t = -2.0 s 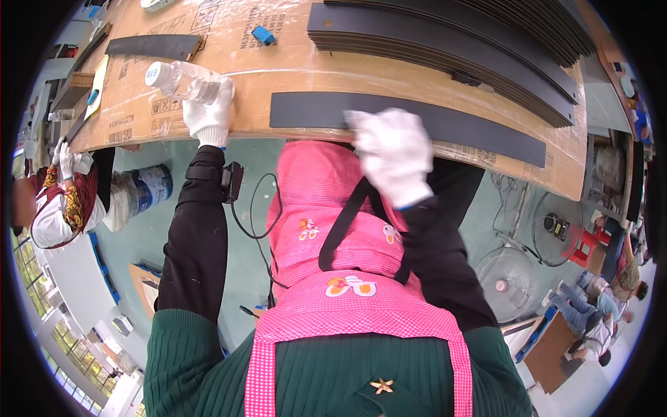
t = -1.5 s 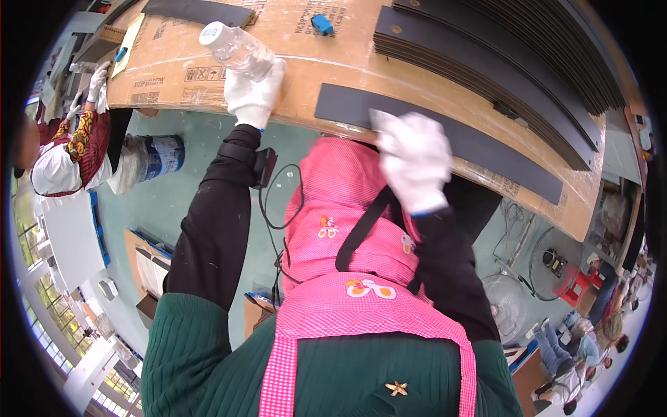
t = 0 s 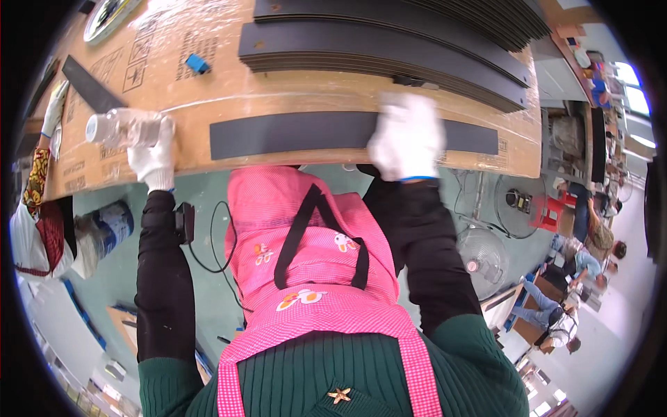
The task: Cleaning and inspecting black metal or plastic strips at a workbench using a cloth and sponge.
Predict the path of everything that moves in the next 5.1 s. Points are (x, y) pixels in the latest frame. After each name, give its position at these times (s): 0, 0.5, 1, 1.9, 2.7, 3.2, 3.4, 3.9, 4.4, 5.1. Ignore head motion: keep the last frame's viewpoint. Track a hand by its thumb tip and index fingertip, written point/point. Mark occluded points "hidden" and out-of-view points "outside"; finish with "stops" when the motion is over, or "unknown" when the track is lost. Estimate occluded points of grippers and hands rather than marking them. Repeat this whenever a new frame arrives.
clear plastic bottle with white cap: (125, 129) (114, 137) (131, 101) (161, 85) (203, 60) (169, 82) stops
white cloth: (388, 120) (351, 115) (478, 143) (511, 152) (517, 151) (522, 150) stops
small blue sponge block: (197, 64) (197, 64) (197, 64) (197, 64) hidden hidden hidden (470, 196) (493, 213) (473, 188)
long black strip: (356, 130) (356, 130) (356, 130) (356, 130) (356, 130) (356, 130) (356, 130) (356, 130) (385, 127) (351, 146)
left hand: (166, 122)/(148, 120) (152, 125)/(145, 124) (171, 97)/(165, 92) (191, 106)/(171, 104) (243, 53)/(243, 49) (306, 87)/(304, 59) (369, 187)/(380, 158) (426, 173)/(426, 145) (416, 155)/(405, 121) (349, 173)/(362, 131)
right hand: (385, 115)/(389, 114) (341, 121)/(344, 119) (475, 130)/(479, 131) (509, 145)/(508, 142) (439, 160)/(443, 150) (407, 156)/(417, 137) (402, 165)/(403, 127) (467, 202)/(479, 186) (487, 215)/(495, 202) (477, 193)/(483, 186)

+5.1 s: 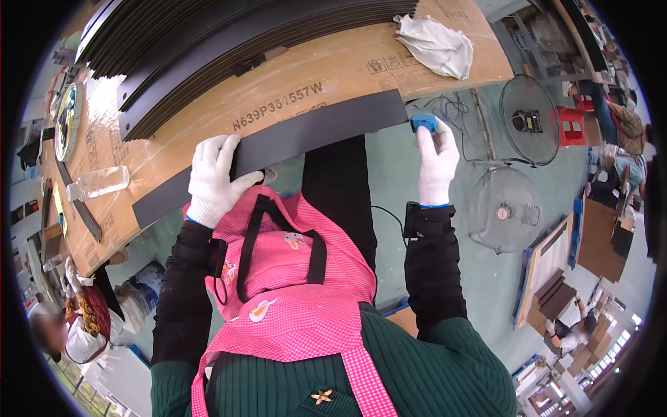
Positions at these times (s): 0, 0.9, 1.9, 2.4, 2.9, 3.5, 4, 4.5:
small blue sponge block: (424, 124) (420, 125) (335, 106) (268, 100) (213, 93) (219, 146) stops
long black strip: (269, 146) (266, 147) (264, 109) (255, 119) (251, 129) (272, 121) (255, 138) (265, 140)
left hand: (252, 176)/(236, 135) (249, 177)/(235, 136) (264, 146)/(225, 117) (239, 160)/(214, 152) (215, 156)/(207, 156) (234, 139)/(221, 120) (210, 151)/(194, 136) (219, 152)/(203, 134)
right hand: (419, 128)/(427, 115) (417, 128)/(424, 116) (303, 103)/(305, 80) (197, 198)/(190, 168) (158, 177)/(146, 162) (171, 206)/(159, 212) stops

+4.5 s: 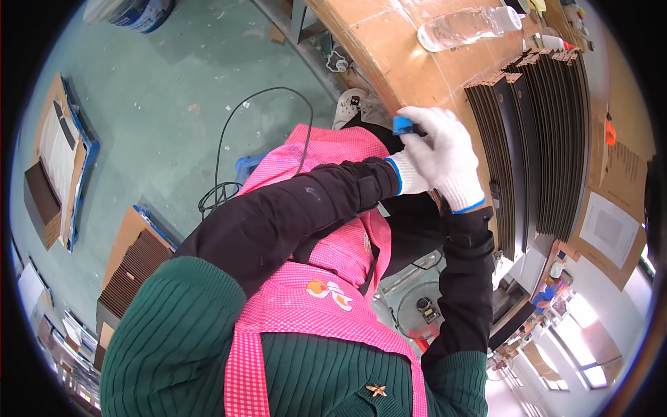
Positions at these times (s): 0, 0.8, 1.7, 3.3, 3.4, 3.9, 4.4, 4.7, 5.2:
small blue sponge block: (404, 125) (415, 110) (448, 105) (439, 249) (433, 257) (433, 251) (453, 201) (484, 253) (480, 258)
long black strip: (442, 201) (441, 198) (441, 190) (466, 212) (459, 206) (455, 187) (442, 199) (428, 190) (566, 226)
left hand: (445, 176)/(457, 153) (454, 172)/(466, 159) (441, 172)/(451, 158) (437, 200)/(477, 186) (436, 206)/(472, 193) (441, 180)/(462, 155) (413, 188)/(438, 171) (392, 176)/(430, 157) (538, 224)/(565, 199)
right hand: (407, 134)/(403, 115) (415, 121)/(415, 108) (446, 112)/(450, 96) (439, 254)/(448, 240) (430, 264)/(438, 250) (433, 258)/(436, 244) (456, 211)/(459, 191) (485, 258)/(489, 247) (478, 264)/(484, 256)

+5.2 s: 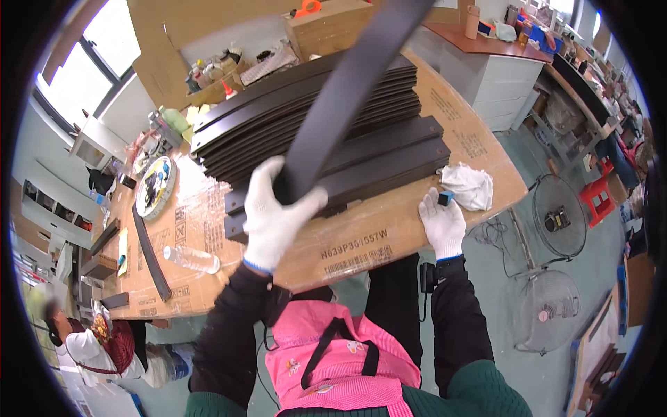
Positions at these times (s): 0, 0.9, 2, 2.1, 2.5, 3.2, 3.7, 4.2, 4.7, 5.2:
small blue sponge block: (445, 198) (446, 211) (441, 209) (441, 209) (447, 216) (443, 196) (437, 198) (433, 188) (224, 255) (219, 248)
long black strip: (323, 130) (294, 66) hidden hidden hidden hidden hidden hidden hidden hidden
long black strip: (354, 152) (354, 152) (354, 152) (354, 152) (354, 152) (354, 152) (343, 153) (341, 244) (355, 245) (343, 245)
left hand: (313, 193)/(279, 161) (270, 85)/(265, 65) (273, 80)/(272, 80) (272, 83)/(274, 84) (255, 95)/(265, 93) (318, 147)/(320, 122) (309, 182)/(291, 156) (331, 268)/(312, 243) (340, 266)/(321, 240) (320, 278)/(304, 253)
right hand: (453, 200)/(443, 192) (456, 217)/(443, 207) (451, 218)/(440, 204) (451, 218)/(440, 205) (455, 219)/(448, 212) (454, 203)/(445, 193) (444, 203)/(438, 195) (430, 202)/(428, 174) (227, 258)/(229, 251) (242, 256)/(250, 250)

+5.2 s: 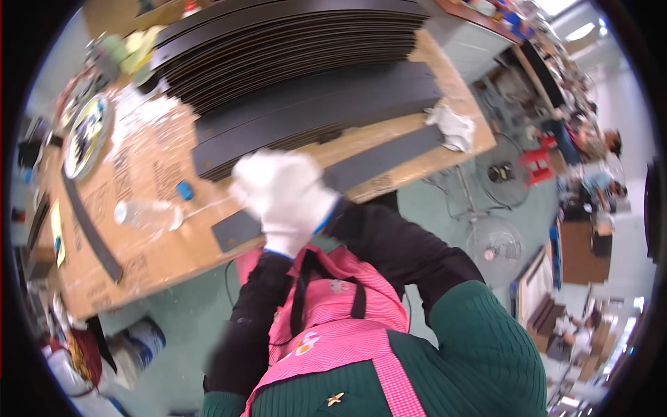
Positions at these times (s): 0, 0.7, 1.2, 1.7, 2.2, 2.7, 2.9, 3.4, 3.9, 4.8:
white cloth: (452, 127) (408, 154) (480, 143) (468, 143) (413, 155) (426, 153) (395, 167) (446, 151) (469, 164) (462, 170)
long black strip: (339, 176) (357, 184) (369, 180) (371, 180) (362, 181) (365, 181) (362, 183) (363, 183) (374, 178) (369, 179)
left hand: (319, 212)/(300, 183) (336, 210)/(327, 176) (338, 209)/(328, 175) (337, 209)/(329, 176) (332, 210)/(322, 177) (339, 209)/(328, 177) (340, 210)/(331, 177) (343, 209)/(333, 175) (338, 209)/(331, 175) (336, 208)/(327, 175)
right hand: (239, 188)/(249, 179) (406, 158)/(408, 160) (475, 138)/(479, 133) (461, 144)/(470, 139) (409, 163)/(409, 160) (417, 158)/(421, 150) (389, 174)/(392, 165) (439, 152)/(441, 147) (469, 157)/(475, 154) (455, 173)/(466, 162)

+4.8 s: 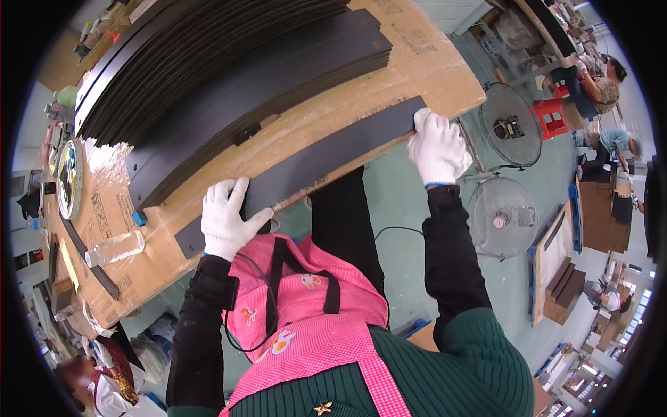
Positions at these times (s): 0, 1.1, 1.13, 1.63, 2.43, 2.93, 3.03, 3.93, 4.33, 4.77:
white cloth: (425, 130) (424, 130) (425, 127) (424, 133) (425, 127) (427, 125) (427, 126) (409, 162) (399, 166) (382, 166)
long black strip: (297, 169) (297, 169) (297, 168) (296, 171) (295, 170) (295, 168) (295, 167) (288, 166) (289, 163) (282, 165)
right hand: (419, 134)/(430, 118) (421, 130)/(429, 124) (422, 127)/(430, 121) (423, 134)/(430, 126) (423, 129)/(430, 122) (425, 135)/(429, 119) (425, 136)/(430, 115) (373, 144)/(375, 130) (354, 159)/(351, 142) (334, 167)/(331, 151)

